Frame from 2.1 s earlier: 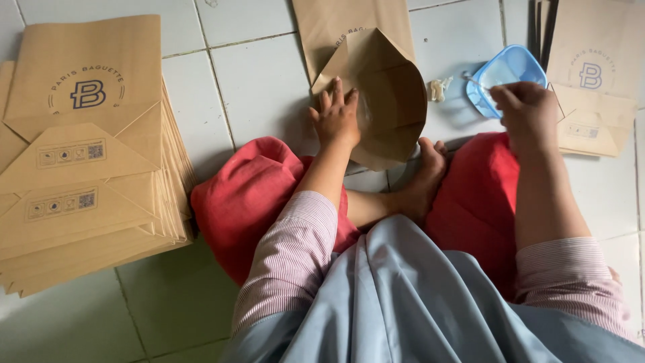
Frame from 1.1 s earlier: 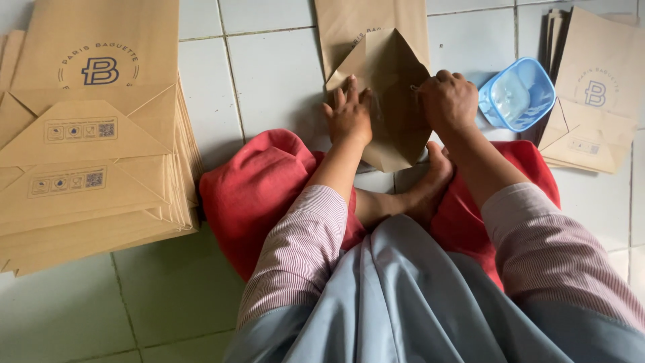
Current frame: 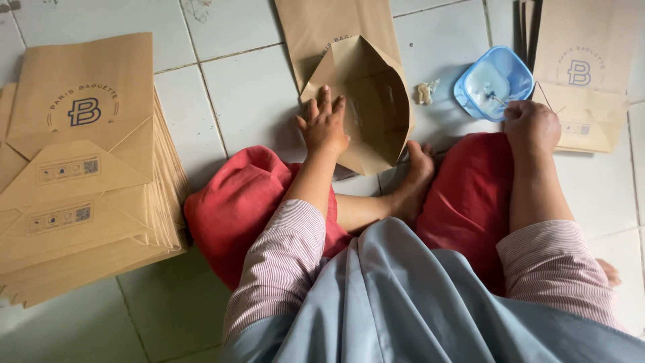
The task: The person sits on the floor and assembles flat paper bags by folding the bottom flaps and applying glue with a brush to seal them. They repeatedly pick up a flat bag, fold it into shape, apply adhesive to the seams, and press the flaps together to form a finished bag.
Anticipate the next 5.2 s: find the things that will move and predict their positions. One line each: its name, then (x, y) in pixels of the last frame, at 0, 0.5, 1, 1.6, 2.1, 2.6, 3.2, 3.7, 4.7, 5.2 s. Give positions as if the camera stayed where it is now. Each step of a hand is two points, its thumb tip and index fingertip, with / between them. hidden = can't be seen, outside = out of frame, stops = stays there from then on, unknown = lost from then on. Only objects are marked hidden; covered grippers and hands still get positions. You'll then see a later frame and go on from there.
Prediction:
small glue brush: (507, 102) (508, 106) (508, 106) (506, 102) (505, 100) (496, 90) (345, 76) (345, 64) (332, 80) (342, 63)
left hand: (346, 138)/(342, 99) (348, 137)/(336, 96) (347, 139)/(334, 97) (351, 147)/(340, 103) (351, 139)/(334, 98) (335, 115)/(314, 85) (340, 115)/(314, 83) (340, 116)/(306, 88) stops
right hand: (509, 111)/(510, 104) (396, 106)/(398, 76) (372, 135)/(369, 93) (471, 75)/(474, 63) (519, 100)/(522, 103) (502, 94)/(501, 99) (355, 83)/(354, 79) (353, 73)/(354, 69) (342, 88)/(345, 89) (352, 70)/(355, 74)

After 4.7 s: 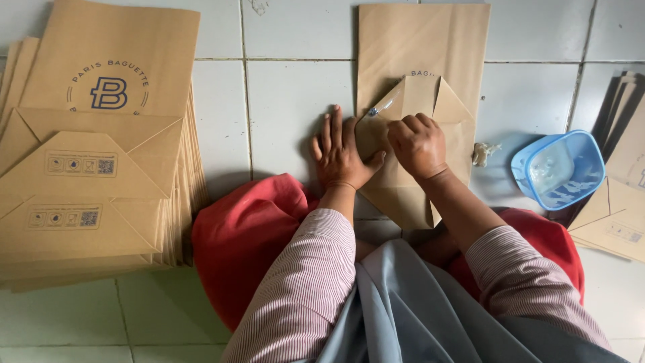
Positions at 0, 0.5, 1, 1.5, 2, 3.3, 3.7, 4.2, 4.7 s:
small glue brush: (386, 118) (402, 103) (396, 110) (390, 116) (418, 92) (420, 90) (443, 91) (447, 93) (574, 185)
left hand: (381, 155)/(354, 121) (381, 158)/(355, 122) (382, 157)/(359, 122) (381, 157)/(359, 123) (381, 157)/(360, 122) (383, 155)/(360, 123) (382, 156)/(360, 122) (381, 156)/(361, 123) (367, 152)/(355, 121)
right hand: (393, 128)/(396, 131) (410, 112)/(413, 117) (401, 118)/(407, 125) (397, 124)/(400, 131) (427, 100)/(428, 106) (424, 96)/(427, 96) (448, 98)/(448, 103) (450, 100)/(450, 102) (574, 189)/(576, 185)

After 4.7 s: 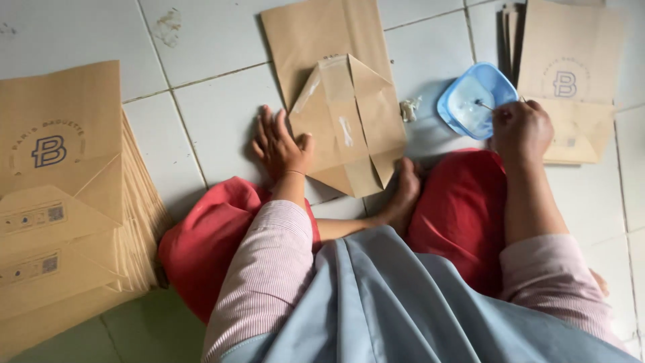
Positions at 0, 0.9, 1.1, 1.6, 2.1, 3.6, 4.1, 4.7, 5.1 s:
small glue brush: (491, 109) (422, 83) (381, 77) (356, 56) (392, 83) (488, 121) (494, 127) stops
left hand: (304, 137)/(282, 112) (358, 132)/(361, 101) (360, 134)/(360, 101) (361, 137)/(361, 102) (360, 138)/(359, 104) (329, 111)/(309, 67) (340, 154)/(340, 129) (358, 172)/(345, 135) (361, 171)/(345, 134)
right hand: (499, 114)/(500, 111) (430, 91)/(433, 83) (394, 82)/(391, 83) (370, 58)/(370, 63) (404, 85)/(409, 93) (498, 128)/(498, 121) (413, 105)/(406, 93) (387, 130)/(374, 109) (376, 125)/(375, 94)

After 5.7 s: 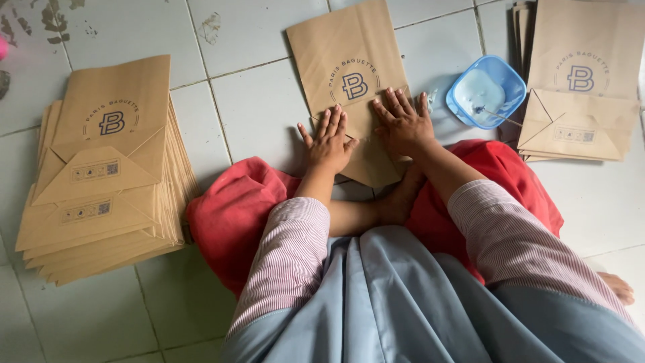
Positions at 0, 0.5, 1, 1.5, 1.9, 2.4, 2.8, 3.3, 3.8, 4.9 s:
brown paper bag: (356, 93) (354, 90) (334, 81) (313, 80) (307, 81) stops
small glue brush: (499, 116) (499, 116) (489, 114) (493, 116) (454, 101) (377, 134) (359, 143) (367, 142) (363, 141) (492, 113)
left hand: (356, 141)/(345, 115) (360, 141)/(353, 117) (342, 139)/(337, 106) (351, 149)/(322, 107) (347, 140)/(329, 105) (353, 131)/(329, 106) stops
right hand: (374, 131)/(374, 101) (380, 120)/(385, 93) (494, 100)/(497, 91) (504, 110)/(514, 112) (457, 110)/(453, 102) (384, 139)/(379, 133) (370, 151)/(365, 149) (379, 149)/(367, 143) (367, 151)/(366, 148) (504, 119)/(495, 112)

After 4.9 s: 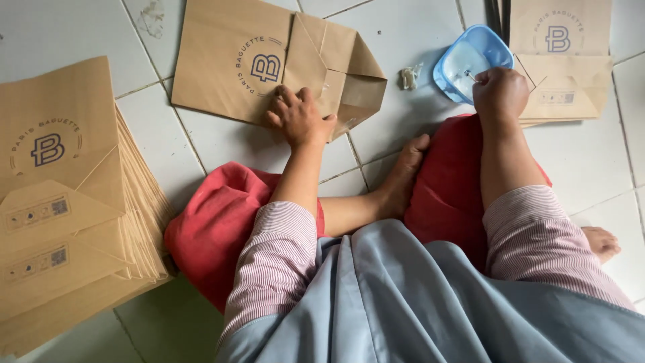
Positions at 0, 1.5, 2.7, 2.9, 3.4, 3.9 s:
small glue brush: (477, 80) (352, 129) (380, 112) (385, 94) (386, 98) (391, 92)
right hand: (488, 85)/(478, 78) (363, 138)/(351, 135) (388, 120)/(382, 116) (393, 100)/(387, 97) (395, 102)/(392, 98) (399, 95)/(399, 94)

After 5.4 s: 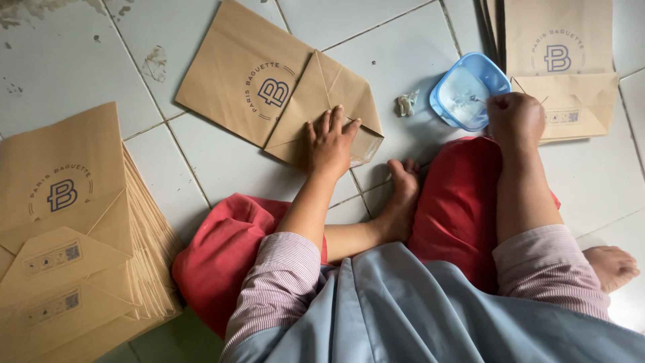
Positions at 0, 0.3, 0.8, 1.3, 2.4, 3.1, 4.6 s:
small glue brush: (487, 101) (483, 94) (387, 126) (375, 89) (381, 96) (380, 95) (390, 124)
left hand: (341, 144)/(358, 121) (343, 142)/(360, 124) (348, 140)/(361, 125) (350, 139)/(360, 131) (353, 138)/(362, 127) (351, 139)/(362, 127) (348, 141)/(361, 126)
right hand: (492, 102)/(492, 112) (495, 104)/(485, 97) (395, 129)/(392, 128) (385, 91)/(379, 91) (391, 101)/(384, 100) (391, 98)/(383, 100) (400, 130)/(399, 128)

